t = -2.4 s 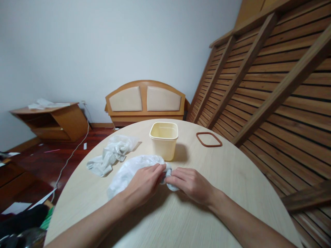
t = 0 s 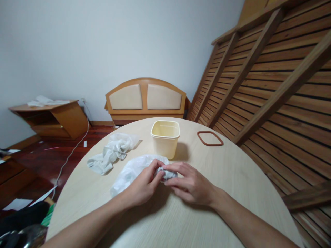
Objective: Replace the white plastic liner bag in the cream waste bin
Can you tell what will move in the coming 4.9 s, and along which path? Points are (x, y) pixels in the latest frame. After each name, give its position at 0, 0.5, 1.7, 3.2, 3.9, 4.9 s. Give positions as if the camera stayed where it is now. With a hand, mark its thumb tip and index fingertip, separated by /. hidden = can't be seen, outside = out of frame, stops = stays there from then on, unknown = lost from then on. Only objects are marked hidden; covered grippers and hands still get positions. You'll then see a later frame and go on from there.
left hand: (165, 170)/(166, 172) (170, 177)/(168, 182) (165, 176)/(167, 171) (168, 178)/(169, 172) (168, 173)/(170, 171) (168, 172)/(170, 174)
right hand: (173, 187)/(166, 185) (177, 183)/(168, 181) (175, 175)/(168, 170) (174, 173)/(170, 173) (175, 170)/(168, 169) (172, 176)/(171, 169)

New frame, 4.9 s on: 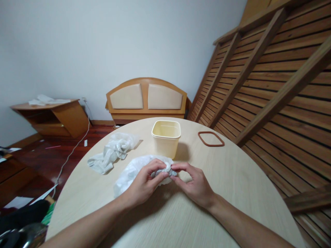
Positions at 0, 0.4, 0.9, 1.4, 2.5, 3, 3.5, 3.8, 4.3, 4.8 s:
knotted white plastic bag: (136, 170) (135, 171) (136, 170) (145, 167) (166, 185) (171, 187) (172, 178) (173, 184) (177, 183) (216, 166)
left hand: (169, 172)/(171, 174) (169, 178)/(170, 175) (168, 174)/(164, 174) (167, 176)/(165, 158) (165, 204)/(166, 157) (163, 222)/(167, 161) (168, 196)/(166, 156) (171, 203)/(171, 159) (171, 198)/(174, 163) (170, 187)/(174, 177)
right hand: (172, 176)/(172, 169) (173, 177)/(171, 179) (176, 170)/(175, 171) (173, 176)/(169, 173) (167, 195)/(166, 162) (176, 208)/(170, 160) (175, 196)/(175, 148) (176, 211)/(170, 159) (175, 198)/(168, 163) (203, 160)/(203, 145)

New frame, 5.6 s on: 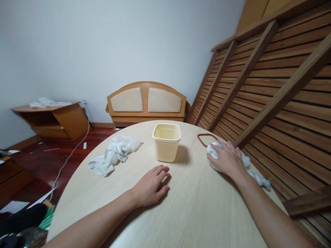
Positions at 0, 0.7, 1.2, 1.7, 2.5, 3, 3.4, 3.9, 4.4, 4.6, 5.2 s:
loose white plastic liner bag: (114, 154) (126, 150) (148, 192) (173, 194) (186, 178) (178, 166) (179, 162) (180, 170) (178, 176) (176, 177) (179, 155)
left hand: (168, 188)/(172, 179) (134, 157)/(132, 150) (153, 172)/(152, 175) (163, 172)/(168, 166) (158, 171)/(158, 173) (154, 158)/(152, 150) (155, 161)/(155, 157) (164, 180)/(169, 171) (159, 179)/(165, 166) (159, 177)/(166, 169) (160, 151)/(163, 135)
right hand: (208, 153)/(210, 145) (184, 169)/(180, 162) (178, 175)/(172, 168) (182, 166)/(179, 167) (189, 166)/(186, 153) (189, 169)/(183, 152) (194, 161)/(190, 151) (190, 170)/(179, 157) (186, 183)/(171, 169) (185, 183)/(169, 173) (194, 156)/(184, 147)

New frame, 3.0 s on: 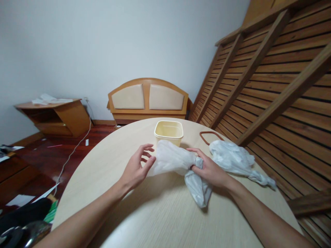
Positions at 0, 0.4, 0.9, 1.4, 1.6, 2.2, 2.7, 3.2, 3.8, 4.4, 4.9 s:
loose white plastic liner bag: (181, 164) (182, 160) (183, 168) (180, 174) (178, 175) (184, 153) (187, 122) (186, 116) (192, 145) (204, 153) (203, 160)
cream waste bin: (169, 134) (169, 134) (169, 134) (169, 134) (169, 134) (169, 134) (169, 134) (171, 142) (178, 149) (182, 156) (194, 161)
left hand: (156, 156)/(154, 148) (157, 158)/(157, 155) (166, 178)/(171, 169) (161, 177)/(167, 164) (161, 175)/(167, 167) (163, 148)/(166, 133) (164, 127)/(164, 124) (166, 132)/(163, 116) (175, 143)/(177, 130) (173, 150)/(179, 140) (181, 137)/(177, 142)
right hand: (192, 167)/(186, 150) (197, 159)/(193, 148) (193, 168)/(182, 155) (188, 181)/(173, 167) (188, 181)/(171, 171) (197, 154)/(187, 145) (203, 122)/(191, 110) (202, 122)/(187, 109) (187, 139)/(176, 131) (188, 137)/(184, 131) (183, 136)/(182, 139)

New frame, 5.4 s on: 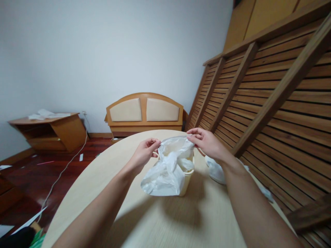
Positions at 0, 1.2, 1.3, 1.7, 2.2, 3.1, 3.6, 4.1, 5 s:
loose white plastic liner bag: (170, 165) (171, 158) (170, 161) (175, 147) (171, 150) (157, 152) (156, 153) (160, 154) (173, 157)
cream waste bin: (185, 176) (185, 176) (185, 176) (185, 176) (185, 176) (185, 176) (185, 176) (185, 176) (185, 187)
left hand: (164, 141)/(160, 146) (161, 143)/(160, 144) (161, 144)/(160, 145) (157, 140)/(155, 136) (165, 147)/(164, 148) (148, 131)/(146, 133) (155, 135)/(152, 135) (152, 143)/(150, 136) (169, 159)/(168, 162)
right hand: (185, 137)/(186, 135) (193, 137)/(191, 133) (192, 139)/(191, 136) (195, 130)/(194, 116) (180, 143)/(184, 120) (184, 154)/(181, 157) (175, 152)/(179, 161) (167, 184)/(177, 177) unknown

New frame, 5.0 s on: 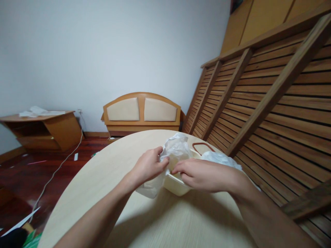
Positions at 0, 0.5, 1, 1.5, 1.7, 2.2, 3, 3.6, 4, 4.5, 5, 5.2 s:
loose white plastic liner bag: (172, 156) (177, 156) (173, 153) (167, 153) (166, 151) (164, 148) (167, 150) (163, 164) (165, 159) (162, 155) stops
cream waste bin: (181, 183) (183, 187) (178, 182) (176, 168) (174, 168) (168, 168) (170, 173) (171, 177) (170, 173) (166, 169) (164, 166) (164, 166)
left hand: (168, 158)/(167, 160) (168, 162)/(165, 164) (165, 158)/(162, 160) (160, 154)/(158, 155) (158, 152)/(156, 154) (157, 138)/(156, 141) (181, 173)/(190, 166) (162, 151)/(164, 150) (163, 157)/(161, 158) (160, 147)/(157, 149) (155, 142)/(153, 144) (156, 142)/(154, 144)

